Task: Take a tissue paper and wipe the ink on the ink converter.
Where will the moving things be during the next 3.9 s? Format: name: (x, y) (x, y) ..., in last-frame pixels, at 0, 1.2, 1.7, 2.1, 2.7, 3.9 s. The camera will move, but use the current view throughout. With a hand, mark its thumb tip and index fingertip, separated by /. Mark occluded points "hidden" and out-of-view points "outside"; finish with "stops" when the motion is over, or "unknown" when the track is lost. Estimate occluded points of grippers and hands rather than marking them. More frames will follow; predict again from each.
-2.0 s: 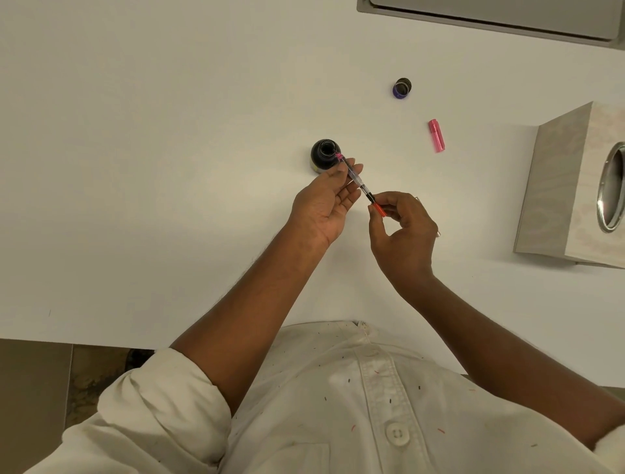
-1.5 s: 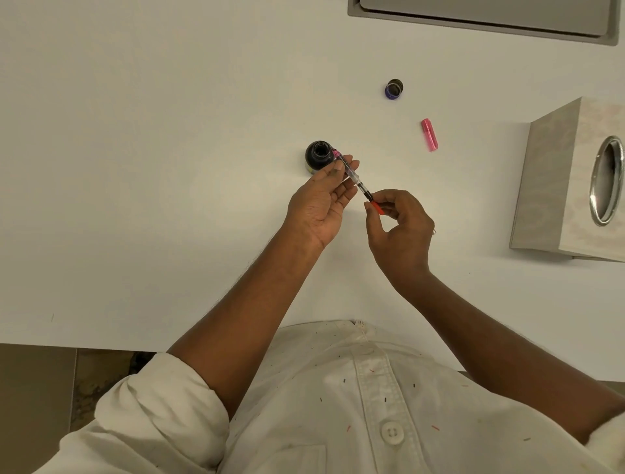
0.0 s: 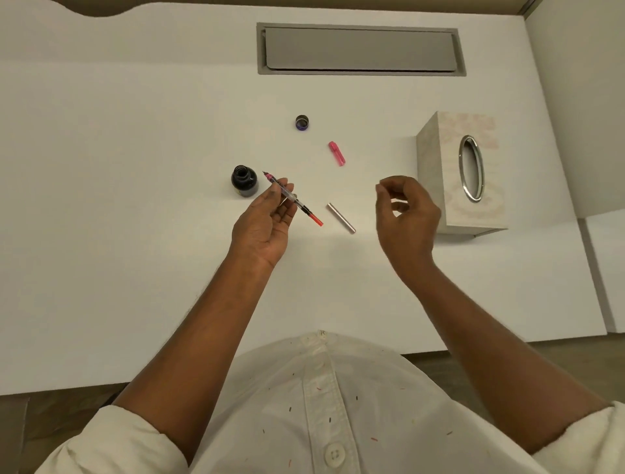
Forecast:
fountain pen section with red ink converter: (294, 199) (310, 200) (315, 199) (320, 200) (323, 202) (326, 206)
white tissue paper: hidden hidden hidden hidden (473, 164) (491, 166)
left hand: (279, 185)/(285, 182) (297, 186)/(302, 184) (301, 187)/(309, 183) (306, 187)/(316, 184) (310, 189)/(317, 186) (313, 193)/(320, 190)
right hand: (394, 187)/(393, 184) (477, 180)/(474, 175) (478, 175)/(471, 173) (480, 178)/(478, 173) (487, 164)/(486, 162) (514, 163)/(516, 166)

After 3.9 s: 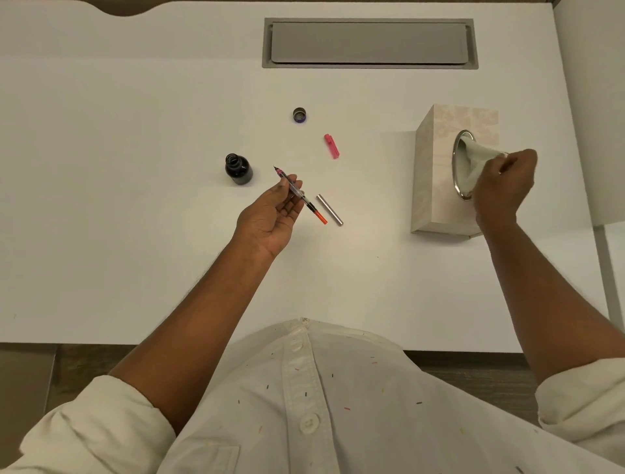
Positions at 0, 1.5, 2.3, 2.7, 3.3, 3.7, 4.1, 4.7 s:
fountain pen section with red ink converter: (301, 194) (308, 195) (310, 196) (309, 198) (314, 199) (313, 200) (303, 204) (272, 207)
white tissue paper: (479, 162) (480, 172) (482, 172) (476, 174) (514, 136) (460, 133) (362, 168) (298, 162)
beige tissue box: (453, 171) (455, 183) stops
left hand: (288, 181)/(294, 178) (295, 180)/(302, 179) (298, 181)/(305, 179) (297, 184)/(303, 182) (301, 184)/(308, 182) (299, 185)/(306, 183) (290, 190)/(297, 188) (259, 190)/(268, 188)
right hand: (504, 160)/(503, 162) (496, 174)/(509, 167) (467, 168)/(505, 149) (487, 156)/(496, 165) (560, 116)/(567, 125) (501, 115)/(499, 93) (393, 154)/(381, 149) (307, 176)/(318, 169)

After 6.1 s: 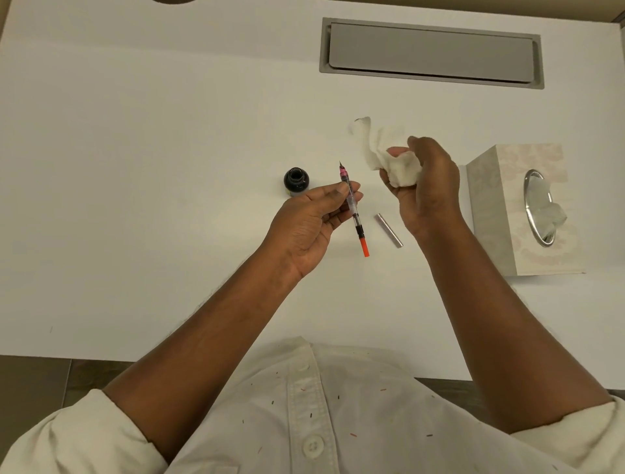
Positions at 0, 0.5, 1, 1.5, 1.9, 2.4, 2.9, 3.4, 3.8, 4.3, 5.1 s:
white tissue paper: (387, 154) (355, 148) (370, 147) (351, 151) (350, 156) (347, 164) (346, 161) (363, 152) (364, 152) (363, 145) (356, 150)
right hand: (399, 155)/(392, 154) (366, 147)/(359, 141) (376, 127)/(374, 147) (357, 139)/(354, 152) (360, 140)/(349, 152) (355, 159)/(344, 166) (355, 172)/(351, 166) (366, 162)/(363, 156) (363, 168)/(359, 159) (363, 156)/(360, 149) (360, 153)/(361, 154)

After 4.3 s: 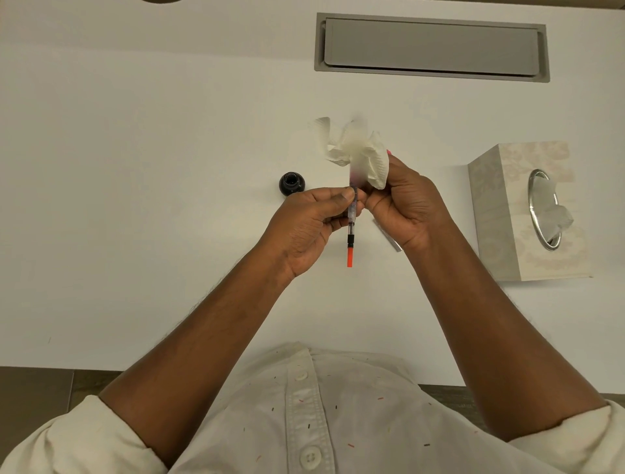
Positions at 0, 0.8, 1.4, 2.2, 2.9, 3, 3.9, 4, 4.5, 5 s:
fountain pen section with red ink converter: (352, 216) (348, 216) (347, 218) (347, 204) (350, 198) (352, 196) (349, 190) (347, 191) (339, 201) (333, 199)
white tissue paper: (357, 151) (350, 157) (348, 162) (371, 159) (359, 163) (360, 162) (356, 167) (355, 169) (342, 182) (336, 184)
left hand: (348, 195)/(362, 194) (347, 196)/(356, 198) (346, 198)/(355, 198) (339, 187)/(352, 180) (341, 185)/(355, 173) (342, 184)/(360, 171) (343, 177)/(349, 163) (341, 179)/(347, 166) (333, 188)/(338, 178) (326, 185)/(328, 176)
right hand: (358, 163)/(354, 155) (355, 160)/(355, 162) (353, 177)/(355, 167) (368, 170)/(369, 159) (356, 180)/(354, 165) (358, 177)/(356, 164) (341, 171)/(349, 171) (341, 172)/(353, 173) (338, 187)/(340, 187) (367, 181)/(355, 192)

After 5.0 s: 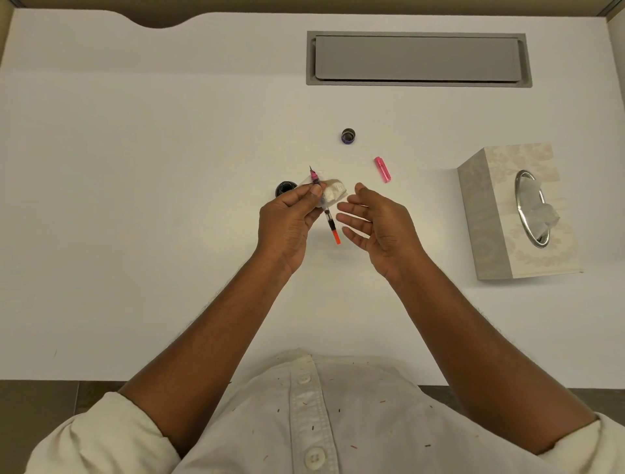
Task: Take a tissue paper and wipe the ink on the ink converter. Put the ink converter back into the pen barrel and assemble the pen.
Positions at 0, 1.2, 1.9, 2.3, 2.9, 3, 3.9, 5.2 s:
fountain pen section with red ink converter: (325, 205) (331, 203) (327, 194) (333, 191) (336, 192) (337, 192) (334, 201) (339, 200)
silver-pink pen barrel: hidden (383, 241) (401, 242) (394, 266) (403, 277) (407, 277) (424, 254) (409, 271)
white tissue paper: (328, 191) (335, 187) (329, 176) (333, 171) (338, 172) (338, 173) (333, 182) (340, 182)
left hand: (318, 192)/(320, 184) (320, 188)/(324, 181) (314, 176)/(320, 165) (319, 172)/(325, 165) (323, 175)/(328, 166) (323, 175)/(328, 166) (320, 184)/(326, 175) (325, 184)/(329, 174)
right hand: (357, 187)/(347, 198) (384, 236)/(398, 222) (405, 249)/(402, 247) (400, 264)/(401, 264) (402, 271)/(407, 271) (403, 271)/(408, 270) (425, 258)/(417, 257) (412, 267)/(402, 255)

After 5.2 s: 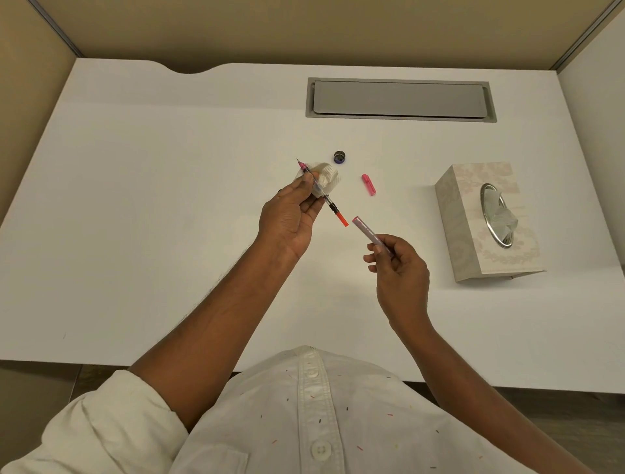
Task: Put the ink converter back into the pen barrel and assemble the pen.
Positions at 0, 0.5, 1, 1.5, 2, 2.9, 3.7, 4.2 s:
fountain pen section with red ink converter: (322, 193) (323, 193) (330, 194) (330, 193) stops
silver-pink pen barrel: (372, 237) (368, 242) (354, 226) (347, 214) (345, 212) (345, 212) (347, 216) (351, 219)
white tissue paper: (323, 178) (324, 176) (333, 180) (336, 180) (337, 180) (339, 181) stops
left hand: (310, 177)/(315, 173) (311, 176)/(316, 173) (321, 180)/(326, 176) (322, 182)/(328, 178) (322, 181)/(330, 177) (327, 183)/(336, 178) stops
right hand: (383, 248)/(374, 238) (376, 251)/(373, 239) (361, 238)/(360, 229) (357, 230)/(355, 223) (357, 223)/(342, 227) (356, 221)/(349, 226) (357, 230)/(352, 230) (371, 225)/(347, 240)

